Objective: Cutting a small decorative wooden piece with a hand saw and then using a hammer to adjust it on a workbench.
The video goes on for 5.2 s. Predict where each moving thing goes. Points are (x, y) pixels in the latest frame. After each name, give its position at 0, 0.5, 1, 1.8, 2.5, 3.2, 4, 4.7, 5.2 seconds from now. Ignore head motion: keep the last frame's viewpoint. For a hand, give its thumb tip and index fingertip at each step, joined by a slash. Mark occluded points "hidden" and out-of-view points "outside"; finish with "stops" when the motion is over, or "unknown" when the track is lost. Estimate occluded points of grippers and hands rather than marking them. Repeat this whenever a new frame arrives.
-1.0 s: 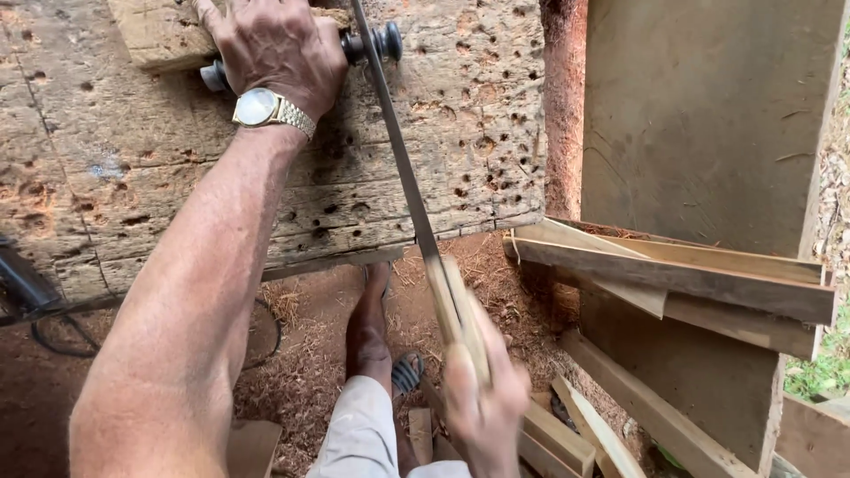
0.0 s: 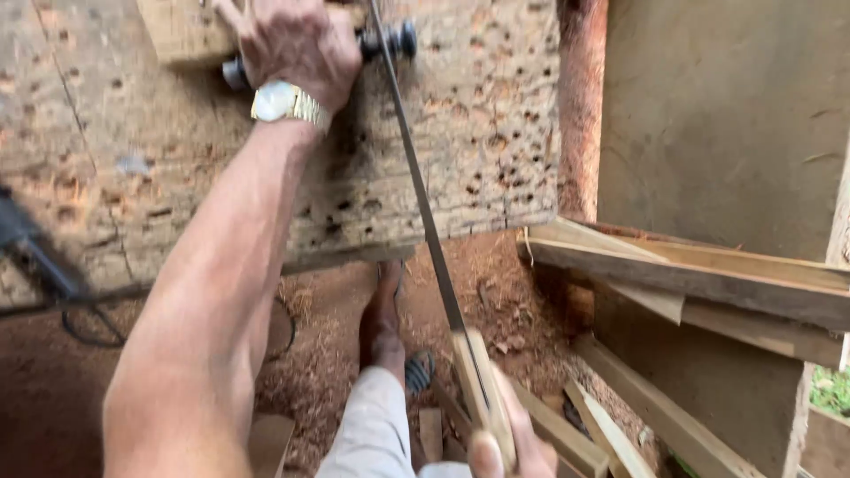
hand saw with wooden handle: (440, 270) (446, 277) (449, 298) (414, 161) (446, 260) (416, 171) (455, 281) (416, 148) (426, 163)
left hand: outside/(312, 15) (324, 35)/(312, 49) (315, 13)/(309, 38) (314, 17)/(310, 27) (314, 13)/(306, 11) (303, 13)/(302, 30) (319, 5)/(309, 37) (299, 12)/(301, 2) unknown
right hand: (491, 404)/(503, 343) (494, 421)/(508, 362) (496, 426)/(500, 366) (462, 298)/(470, 256) (496, 395)/(497, 333) (470, 315)/(477, 268) (507, 403)/(517, 352) (456, 284)/(467, 245) (469, 301)/(481, 258)

